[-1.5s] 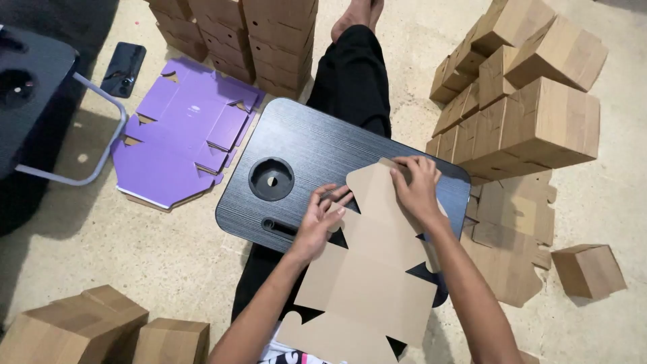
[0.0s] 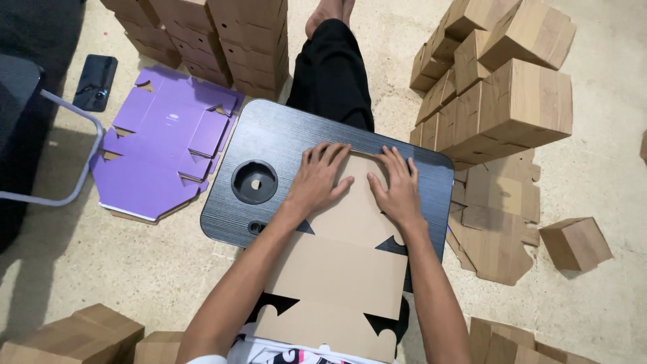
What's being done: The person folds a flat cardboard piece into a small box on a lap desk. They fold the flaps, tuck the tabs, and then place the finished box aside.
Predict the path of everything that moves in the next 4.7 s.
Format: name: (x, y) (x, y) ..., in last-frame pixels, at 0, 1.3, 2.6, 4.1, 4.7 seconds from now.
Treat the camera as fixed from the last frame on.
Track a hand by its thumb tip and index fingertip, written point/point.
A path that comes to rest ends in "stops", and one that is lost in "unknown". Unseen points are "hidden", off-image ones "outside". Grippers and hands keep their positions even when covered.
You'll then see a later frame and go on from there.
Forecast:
left hand: (353, 180)/(349, 150) (344, 169)/(348, 156) (357, 177)/(363, 162) (360, 176)/(364, 156) (367, 187)/(367, 166)
right hand: (366, 173)/(374, 157) (345, 184)/(349, 151) (379, 178)/(384, 161) (393, 210)/(392, 190) (354, 217)/(365, 201)

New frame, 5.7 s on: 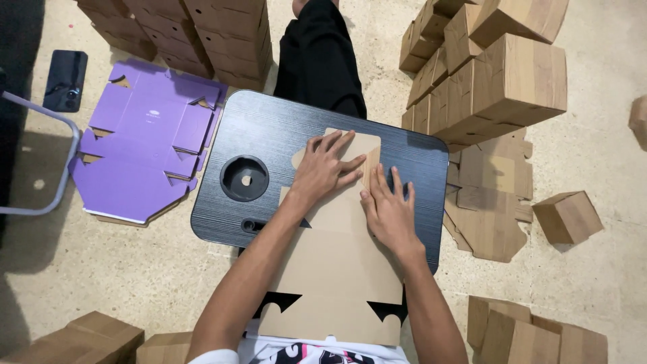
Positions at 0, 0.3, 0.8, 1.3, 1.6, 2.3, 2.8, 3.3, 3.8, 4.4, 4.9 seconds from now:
flat brown die-cut cardboard box blank: (336, 237) (337, 234) (341, 234) (340, 234) (340, 235) (342, 234) (340, 229) (348, 217) stops
left hand: (365, 173)/(365, 162) (360, 173)/(359, 145) (308, 157)/(286, 125) (329, 155)/(333, 149) (332, 154)/(332, 143) (333, 191)/(334, 142) (335, 178)/(323, 140) (322, 158)/(331, 145) (309, 189)/(329, 192) (343, 219)/(342, 178) (326, 217)/(341, 169)
right hand: (362, 191)/(372, 171) (352, 198)/(372, 170) (355, 198)/(373, 169) (355, 197)/(373, 168) (356, 197)/(374, 168) (356, 197)/(375, 168) (378, 184)/(381, 176) (389, 174)/(394, 171) (420, 192)/(394, 191) (344, 209)/(359, 181) (319, 202)/(338, 177)

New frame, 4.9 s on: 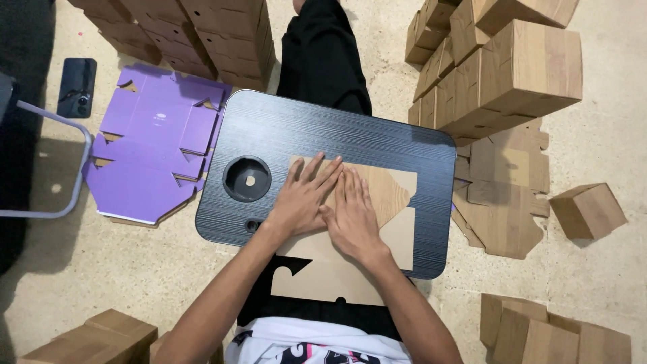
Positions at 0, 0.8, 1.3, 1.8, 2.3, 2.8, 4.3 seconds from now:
flat brown die-cut cardboard box blank: (349, 222) (350, 224) (350, 223) (350, 215) (351, 205) stops
left hand: (327, 217)/(342, 169) (349, 223)/(343, 167) (347, 247)/(348, 171) (351, 195)/(348, 157) (338, 154)/(346, 127) (364, 196)/(368, 160) (355, 186)/(354, 150)
right hand: (319, 203)/(339, 177) (387, 192)/(388, 174) (408, 194)/(404, 173) (420, 197)/(418, 167) (416, 195)/(418, 169) (435, 184)/(432, 154) (352, 198)/(374, 178)

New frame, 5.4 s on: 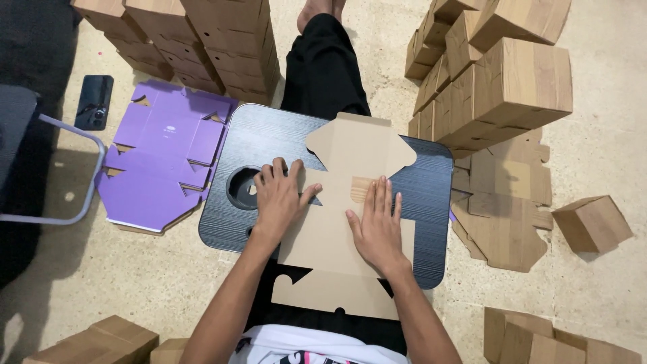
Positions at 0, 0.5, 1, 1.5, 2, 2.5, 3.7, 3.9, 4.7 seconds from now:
flat brown die-cut cardboard box blank: (351, 216) (351, 216) (350, 217) (352, 215) (351, 216) (351, 216) (355, 204) (355, 201) (352, 200)
left hand: (320, 187)/(299, 171) (324, 171)/(305, 169) (328, 183)/(307, 172) (326, 164)/(319, 153) (334, 187)/(338, 184) (331, 204)/(331, 184) (334, 185)/(329, 163) (364, 226)/(363, 188) (360, 219)/(360, 183)
right hand: (347, 210)/(371, 185) (347, 209)/(371, 185) (347, 209)/(371, 184) (347, 210)/(371, 184) (346, 211)/(368, 184) (347, 211)/(366, 184) (407, 190)/(435, 172) (424, 188)/(444, 175) (442, 239)/(436, 219)

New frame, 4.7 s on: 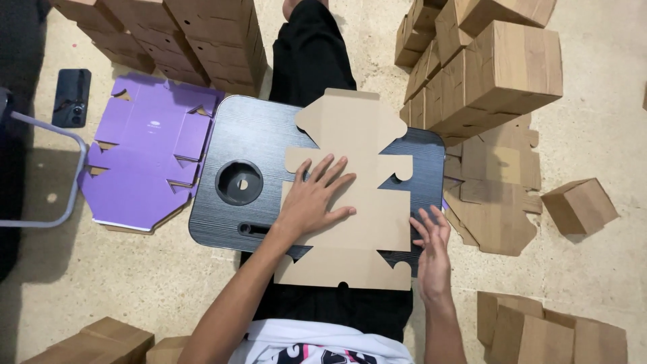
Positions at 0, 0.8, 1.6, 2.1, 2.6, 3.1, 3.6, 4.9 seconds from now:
left hand: (356, 209)/(355, 174) (356, 205)/(354, 176) (357, 204)/(355, 176) (357, 206)/(356, 177) (357, 206)/(356, 179) (356, 205)/(357, 172) (361, 219)/(356, 179) (295, 238)/(275, 231)
right hand: (438, 227)/(432, 207) (426, 223)/(430, 205) (436, 229)/(426, 205) (416, 221)/(410, 209) (430, 210)/(406, 206) (365, 251)/(366, 230) (365, 215)/(371, 215) (356, 215)/(374, 185)

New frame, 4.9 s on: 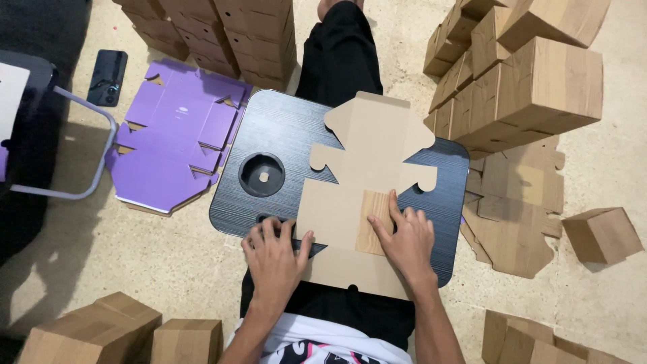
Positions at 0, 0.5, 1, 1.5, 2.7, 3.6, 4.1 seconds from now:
flat brown die-cut cardboard box blank: (366, 193) (366, 193) (368, 195) (367, 195) (375, 193) (373, 179) (380, 174)
left hand: (309, 234)/(290, 225) (318, 240)/(308, 233) (349, 218)/(356, 208) (350, 250)/(359, 194) (318, 233)/(316, 233) (338, 230)/(335, 213) (352, 224)/(358, 189)
right hand: (371, 218)/(392, 191) (371, 219)/(392, 191) (378, 216)/(390, 194) (376, 215)/(392, 195) (372, 294)/(386, 246) (401, 238)/(402, 219) (393, 223)/(395, 197)

